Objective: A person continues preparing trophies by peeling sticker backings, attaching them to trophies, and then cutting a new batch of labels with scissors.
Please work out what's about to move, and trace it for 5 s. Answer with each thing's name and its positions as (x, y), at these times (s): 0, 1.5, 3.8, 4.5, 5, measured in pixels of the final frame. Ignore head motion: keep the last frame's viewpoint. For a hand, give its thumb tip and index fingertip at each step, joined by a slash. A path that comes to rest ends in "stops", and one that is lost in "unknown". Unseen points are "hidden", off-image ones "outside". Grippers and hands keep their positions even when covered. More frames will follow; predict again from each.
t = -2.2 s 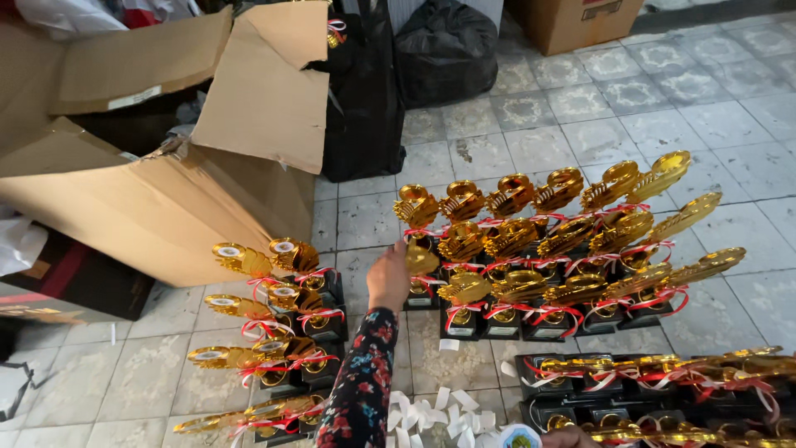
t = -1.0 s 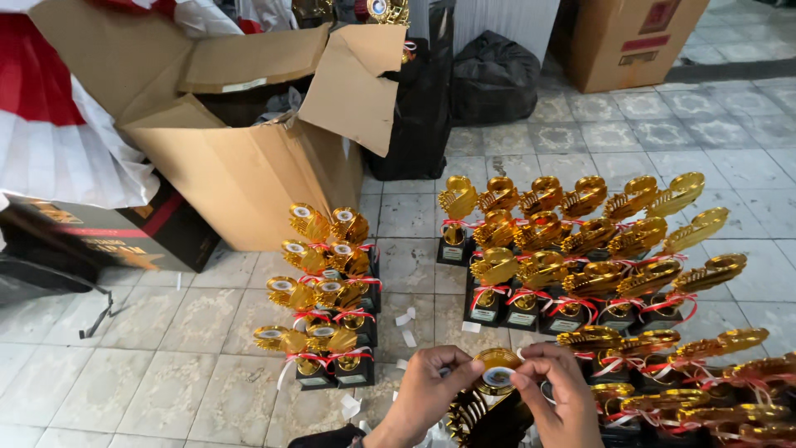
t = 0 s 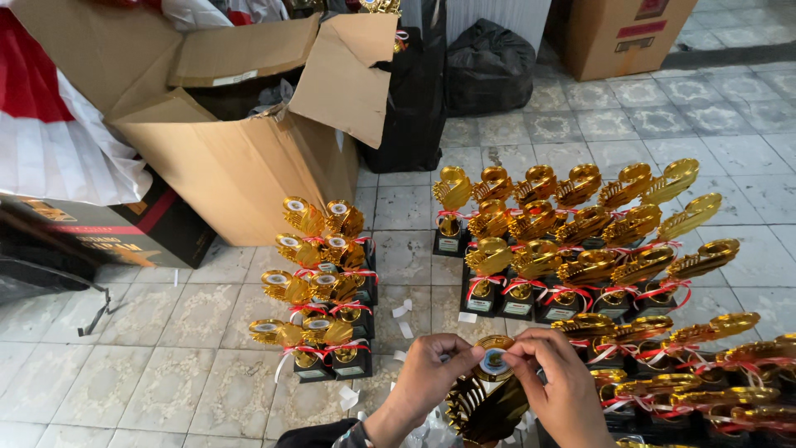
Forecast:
gold trophy with ribbon and black base: (488, 401) (409, 260) (385, 231) stops
round logo sticker: (494, 361) hidden (379, 203) stops
round logo sticker: hidden hidden hidden (474, 400) (486, 376)
left hand: (486, 349)/(480, 363) (386, 246)/(397, 236) (464, 334)/(456, 304) (467, 349)/(500, 370) (480, 377)/(477, 376)

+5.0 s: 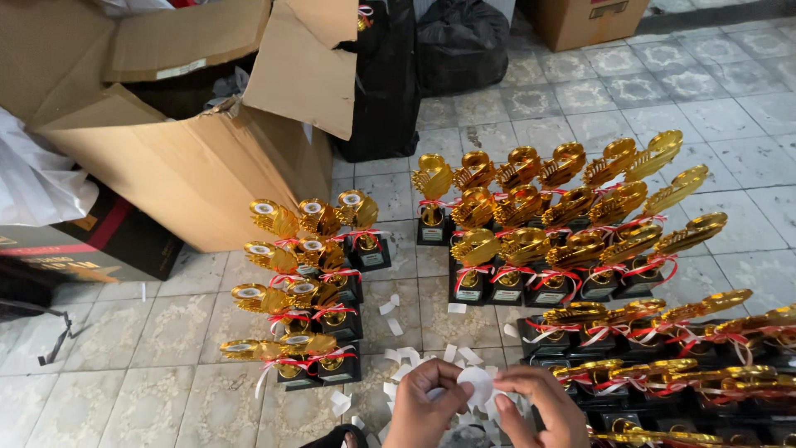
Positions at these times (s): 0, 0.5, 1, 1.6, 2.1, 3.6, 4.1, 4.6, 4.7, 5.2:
gold trophy with ribbon and black base: (433, 195) (433, 195) (433, 195) (433, 195) (433, 195) (433, 195) (432, 207) (417, 276) (432, 304) (413, 337)
round logo sticker: (475, 385) (476, 392) (478, 386) (479, 395) (489, 380) hidden hidden (510, 336) (506, 326) (496, 330)
left hand: (469, 384)/(466, 383) (480, 392)/(487, 385) (480, 388)/(488, 382) (483, 396)/(491, 395) (478, 384)/(471, 383) (413, 195)/(419, 154) (412, 202)/(417, 189) (398, 215)/(394, 218) (406, 225)/(401, 233) (336, 271)/(306, 252)
right hand: (502, 392)/(494, 388) (491, 388)/(491, 384) (493, 388)/(493, 386) (493, 397)/(497, 390) (517, 380)/(505, 386) unknown

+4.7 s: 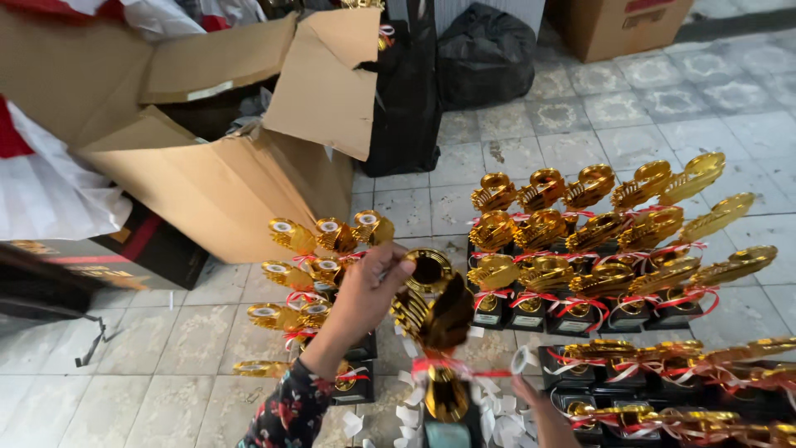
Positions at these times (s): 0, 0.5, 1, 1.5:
gold trophy with ribbon and black base: (438, 342) (419, 375) (443, 347) (439, 349)
round logo sticker: (521, 361) (507, 370) (510, 368) (501, 362)
left hand: (412, 262)/(407, 269) (335, 313)/(309, 287) outside/(468, 437) outside/(462, 424)
right hand: (515, 403)/(516, 379) outside/(508, 377) outside/(496, 377) outside/(497, 380)

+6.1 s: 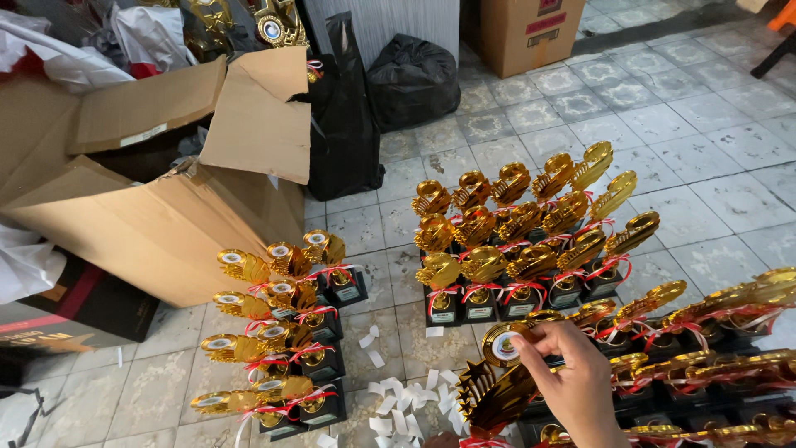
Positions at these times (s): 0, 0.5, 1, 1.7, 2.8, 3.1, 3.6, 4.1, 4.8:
gold trophy with ribbon and black base: (491, 404) (487, 403) (445, 431) (353, 301) (367, 311) (349, 297) (338, 287) (334, 295) (334, 295)
round logo sticker: (506, 346) (500, 361) (439, 401) hidden hidden hidden hidden (315, 270) (315, 270)
right hand: (519, 342)/(539, 357) (503, 360)/(509, 368) (456, 396)/(444, 384) (460, 380)/(457, 373) (460, 385)/(458, 376) (462, 387)/(458, 378) (463, 391)/(459, 382) (459, 402)/(459, 372) (448, 429)/(455, 427)

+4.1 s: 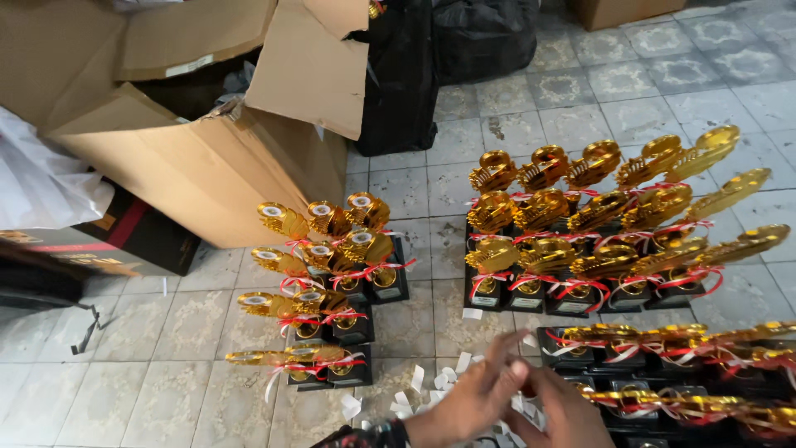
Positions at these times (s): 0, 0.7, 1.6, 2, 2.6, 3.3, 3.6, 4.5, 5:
gold trophy with ribbon and black base: (490, 271) (490, 271) (490, 271) (490, 271) (490, 271) (490, 271) (490, 271) (490, 280) (478, 360)
round logo sticker: hidden (509, 447) (482, 438) (486, 436) (495, 443) (498, 402) (506, 407) (519, 444) (530, 394)
left hand: (519, 361)/(524, 333) (501, 443)/(504, 441) outside/(491, 439) (493, 438)/(494, 436) (486, 441)/(496, 421) (454, 394)/(484, 403) (476, 404)/(494, 400) (464, 272)/(474, 249) (466, 326)/(464, 318)
right hand: (508, 412)/(511, 378) outside (493, 441)/(497, 441) (502, 433)/(497, 428) outside (522, 419)/(523, 409) (527, 412)/(532, 417) (522, 413)/(524, 421) (550, 404)/(545, 406)

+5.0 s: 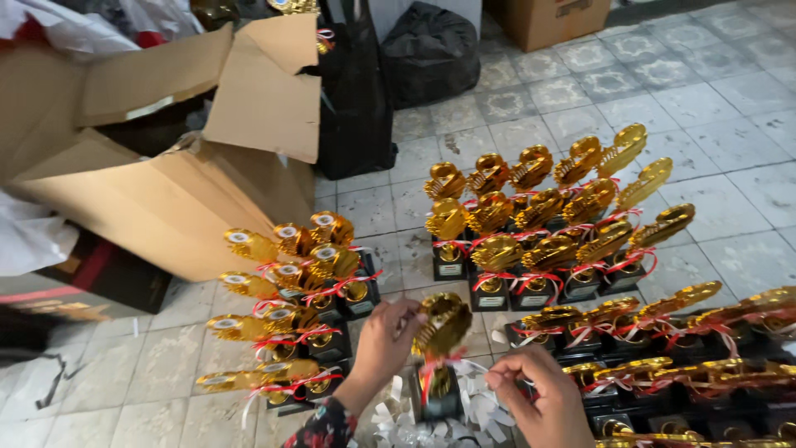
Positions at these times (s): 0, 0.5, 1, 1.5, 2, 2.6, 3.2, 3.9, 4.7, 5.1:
gold trophy with ribbon and black base: (439, 352) (446, 414) (447, 412) (447, 415) (448, 417) (451, 422) (441, 431) (356, 376) (329, 378) (329, 378)
round logo sticker: (478, 370) (442, 382) (444, 377) (446, 377) (446, 379) (455, 386) (430, 408) (368, 383) (314, 361) (314, 361)
left hand: (422, 318)/(420, 311) (429, 370)/(432, 375) (433, 368)/(436, 375) (435, 369)/(437, 379) (438, 372)/(439, 381) (444, 378)/(442, 387) (442, 404)/(434, 389) (322, 365)/(341, 343) (387, 351)/(395, 334) (427, 378)/(452, 364)
right hand: (494, 375)/(491, 379) (468, 369)/(470, 373) (470, 365)/(472, 365) (471, 365)/(473, 365) (469, 368)/(476, 366) (459, 383)/(464, 362) (475, 385)/(459, 363) (467, 387)/(466, 375) (447, 403)/(448, 380) (448, 415)/(457, 423)

